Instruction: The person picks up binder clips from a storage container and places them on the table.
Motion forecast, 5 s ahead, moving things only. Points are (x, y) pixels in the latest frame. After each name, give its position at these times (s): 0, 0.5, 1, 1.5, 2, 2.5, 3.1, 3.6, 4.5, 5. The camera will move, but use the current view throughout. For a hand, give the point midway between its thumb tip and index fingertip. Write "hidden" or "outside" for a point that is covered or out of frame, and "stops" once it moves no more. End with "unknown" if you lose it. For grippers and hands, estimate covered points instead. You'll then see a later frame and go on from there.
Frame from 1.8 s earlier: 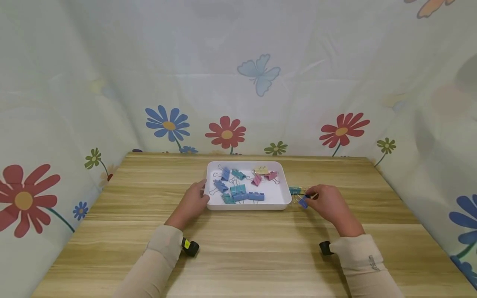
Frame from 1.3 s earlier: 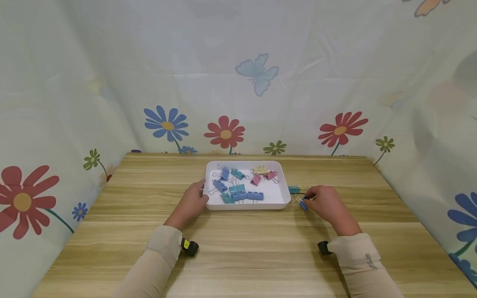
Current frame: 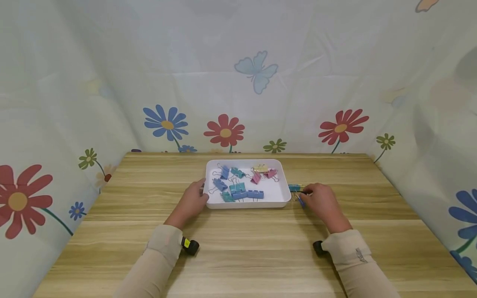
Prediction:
right hand: (303, 192) (304, 191) (304, 189) (323, 175) (317, 175) (303, 175) (278, 180) (263, 187) (254, 193) (257, 190)

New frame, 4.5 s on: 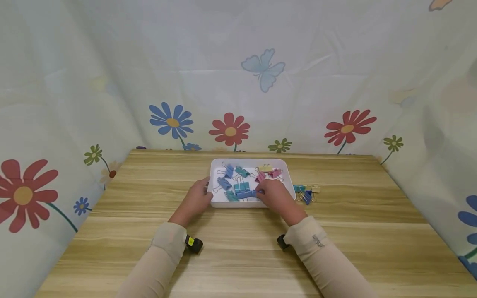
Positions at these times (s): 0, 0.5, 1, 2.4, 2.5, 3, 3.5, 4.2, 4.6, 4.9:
blue binder clip: (255, 194) (256, 194) (259, 189) (277, 173) (280, 173) (295, 171) (309, 172) (323, 176) (325, 181) (327, 185)
right hand: (259, 192) (262, 190) (264, 187) (282, 177) (285, 176) (300, 175) (315, 175) (329, 177) (331, 182) (332, 184)

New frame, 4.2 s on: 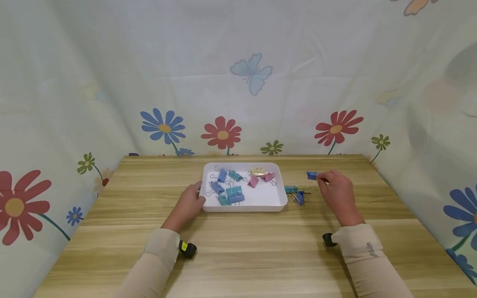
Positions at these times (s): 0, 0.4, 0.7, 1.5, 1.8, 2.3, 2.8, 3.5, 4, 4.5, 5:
blue binder clip: (313, 175) (315, 181) (318, 184) (317, 189) stops
right hand: (319, 177) (321, 181) (322, 183) (322, 186) (321, 187) (320, 187) (320, 187) (319, 187) (315, 181) (308, 176) (299, 173)

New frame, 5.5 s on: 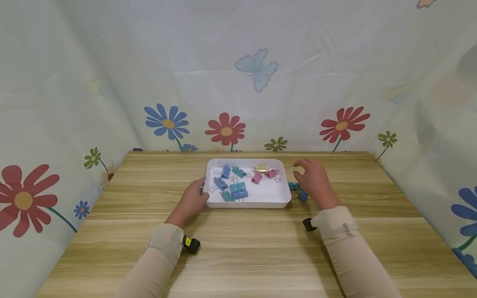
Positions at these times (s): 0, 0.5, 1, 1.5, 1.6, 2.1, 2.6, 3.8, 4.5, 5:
pink binder clip: (272, 173) (272, 173) (272, 173) (272, 173) (272, 173) (271, 174) (270, 174) (272, 171) (280, 168) (288, 169)
right hand: (296, 168) (287, 166) (280, 167) (277, 170) (276, 171) (274, 173) (274, 175) (277, 171) (286, 168) (294, 169)

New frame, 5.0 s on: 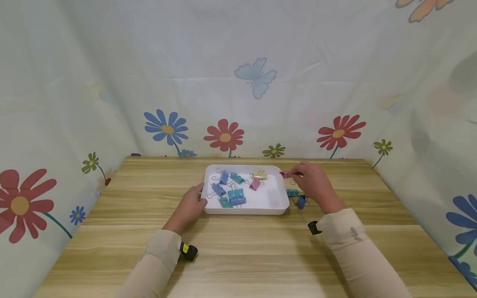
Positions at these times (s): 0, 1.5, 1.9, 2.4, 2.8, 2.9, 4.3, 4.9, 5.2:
pink binder clip: (286, 175) (310, 184) (314, 189) (319, 196) (319, 200) (319, 201) (316, 208) stops
right hand: (292, 175) (315, 187) (320, 191) (325, 199) (325, 203) (324, 203) (318, 210) stops

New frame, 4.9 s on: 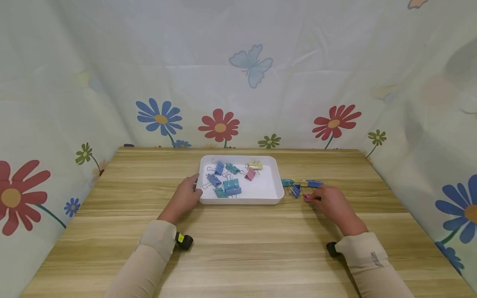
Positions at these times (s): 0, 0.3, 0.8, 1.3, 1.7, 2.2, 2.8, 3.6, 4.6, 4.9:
right hand: (312, 199) (310, 199) (310, 196) (312, 186) (305, 182) (297, 177) (287, 171) (275, 168) (267, 161) (264, 158)

